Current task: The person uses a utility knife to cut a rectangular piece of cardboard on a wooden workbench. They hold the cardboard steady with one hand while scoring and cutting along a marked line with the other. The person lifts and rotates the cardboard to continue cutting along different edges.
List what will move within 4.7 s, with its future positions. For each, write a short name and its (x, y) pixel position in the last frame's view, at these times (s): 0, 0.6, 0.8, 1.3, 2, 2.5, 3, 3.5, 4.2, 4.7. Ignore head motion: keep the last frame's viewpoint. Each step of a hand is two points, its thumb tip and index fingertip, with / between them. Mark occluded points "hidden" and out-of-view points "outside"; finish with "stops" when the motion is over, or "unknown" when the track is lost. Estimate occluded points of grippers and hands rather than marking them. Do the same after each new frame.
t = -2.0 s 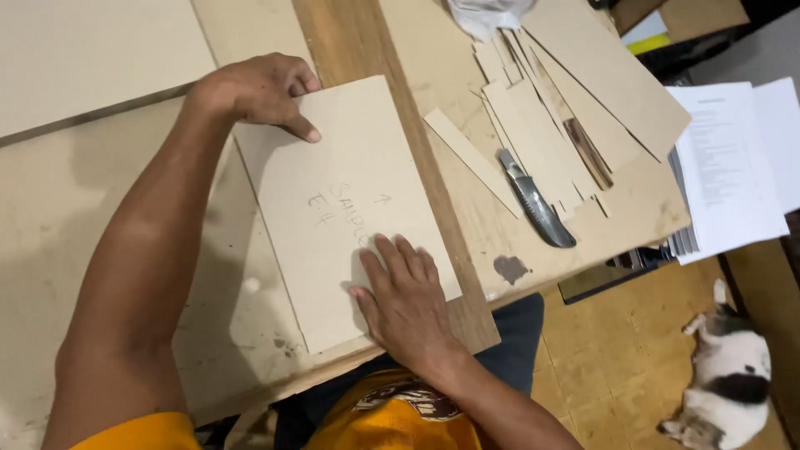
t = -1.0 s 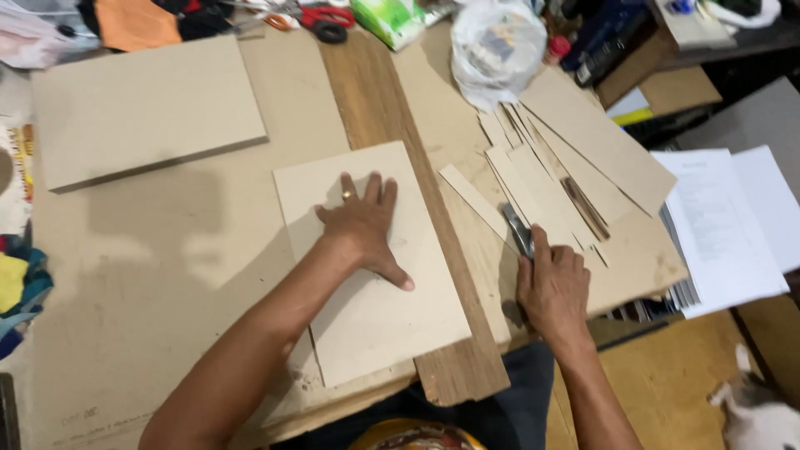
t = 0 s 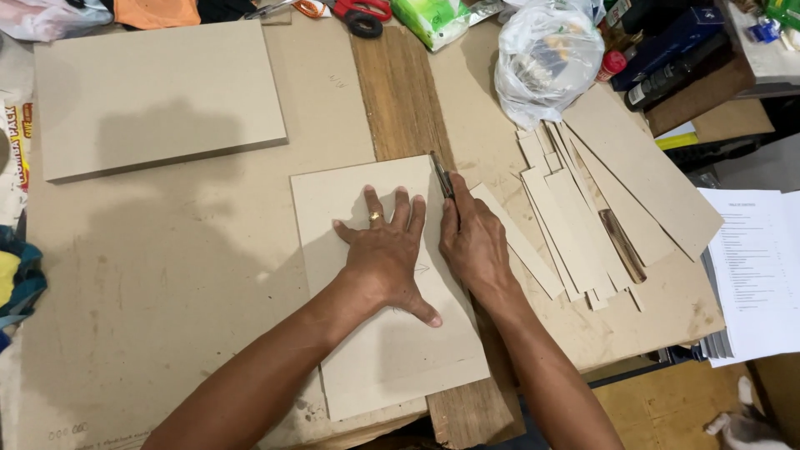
black utility knife: (445, 184) (442, 182) (452, 218) (485, 347) (495, 398) (518, 428) (521, 307) (470, 237) (488, 280) (480, 250)
left hand: (431, 330)/(417, 206) (433, 330)/(418, 207) (433, 331)/(418, 208) (445, 331)/(422, 202) (448, 333)/(422, 202) (446, 333)/(419, 203) (442, 341)/(418, 207) (444, 329)/(419, 208) (413, 320)/(413, 241) (429, 322)/(418, 210)
right hand: (450, 203)/(452, 176) (446, 199)/(445, 170) (452, 237)/(453, 205) (489, 383)/(489, 335) outside/(500, 396) outside/(518, 421) (514, 328)/(524, 287) (472, 249)/(480, 214) (483, 290)/(509, 255) (487, 274)/(501, 234)

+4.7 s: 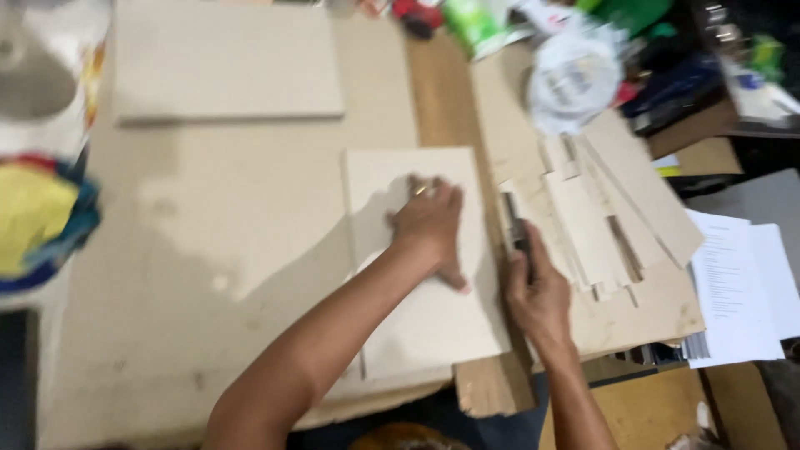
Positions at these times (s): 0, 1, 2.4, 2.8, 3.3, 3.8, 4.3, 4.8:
black utility knife: (516, 230) (478, 172) (506, 379) (539, 369) (512, 347) (509, 366) (506, 388) (528, 255)
left hand: (464, 293)/(457, 194) (470, 297)/(458, 192) (479, 303)/(463, 188) (478, 303)/(464, 189) (478, 307)/(463, 189) (480, 307)/(464, 189) stops
right hand: (516, 256)/(529, 222) (482, 192)/(482, 166) (513, 435)/(516, 381) (541, 411)/(552, 367) (517, 391)/(526, 346) (519, 419)/(520, 366) (515, 447)/(517, 391) (529, 286)/(534, 248)

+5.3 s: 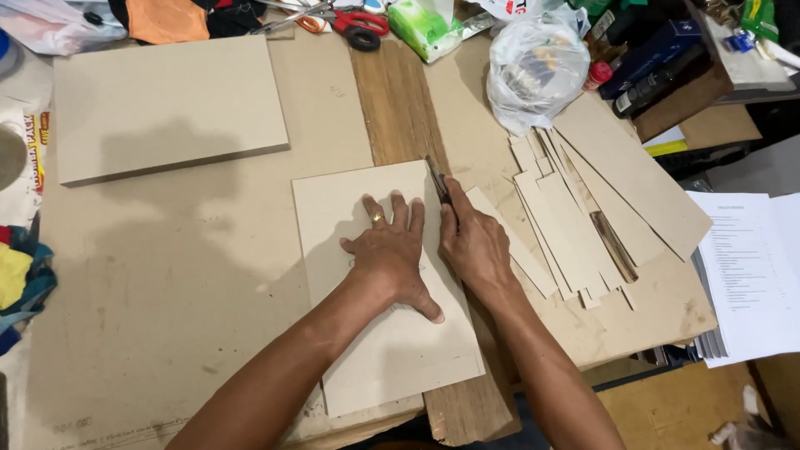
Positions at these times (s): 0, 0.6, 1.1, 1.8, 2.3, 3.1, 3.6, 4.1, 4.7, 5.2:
black utility knife: (440, 186) (436, 186) (477, 330) (486, 392) (500, 413) (438, 186) (438, 190) (478, 333) (495, 412) (521, 317)
thin cardboard strip: hidden hidden hidden hidden hidden hidden hidden (452, 257) (452, 257) (492, 234)
right hand: (447, 209)/(447, 180) (446, 207)/(442, 176) (483, 366)/(480, 323) outside/(501, 395) outside/(517, 416) (446, 211)/(445, 180) (445, 205)/(440, 175) (479, 365)/(477, 326) outside/(514, 416) (523, 354)/(535, 313)

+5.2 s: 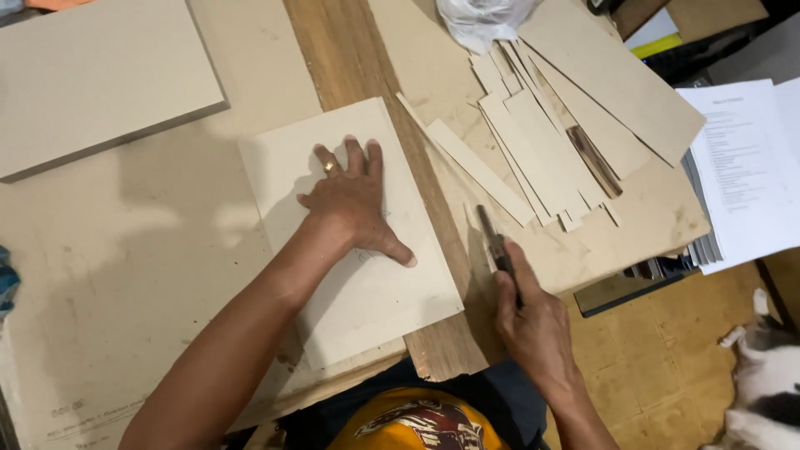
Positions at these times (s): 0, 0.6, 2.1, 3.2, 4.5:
black utility knife: (496, 247) (400, 126) (468, 316) (507, 314) (408, 167)
thin cardboard strip: (448, 162) (473, 184) stops
right hand: (501, 284)/(510, 241) (409, 151)/(405, 117) (481, 368)/(480, 315) (516, 357)/(523, 312) (413, 190)/(411, 158)

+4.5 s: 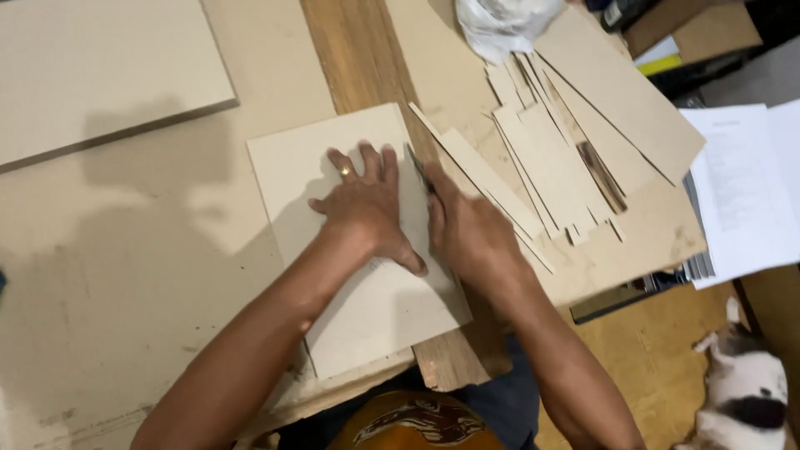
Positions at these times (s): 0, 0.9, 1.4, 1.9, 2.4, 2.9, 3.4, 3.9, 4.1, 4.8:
black utility knife: (422, 176) (482, 357) (502, 299) (415, 142) (406, 133) (441, 228) (482, 355) (492, 306) (467, 276) (438, 172)
right hand: (428, 200)/(424, 167) (499, 414)/(496, 361) (509, 336)/(515, 295) (425, 168)/(418, 133) (411, 154)/(405, 121) (449, 255)/(445, 221) (496, 413)/(495, 355) (497, 343)/(499, 296) (478, 309)/(477, 265) (447, 205)/(443, 165)

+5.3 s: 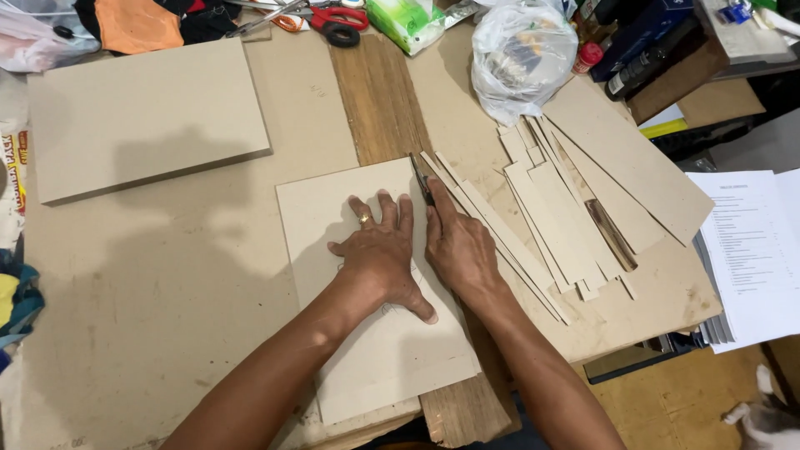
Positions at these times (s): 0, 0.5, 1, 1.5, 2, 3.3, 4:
black utility knife: (425, 188) (425, 189) (458, 293) (486, 397) (535, 427) (429, 200) (485, 399)
right hand: (432, 212)/(428, 179) (431, 209)/(427, 179) (471, 327)/(465, 290) outside/(506, 403) outside/(549, 430) (433, 223)/(430, 193) outside/(497, 400)

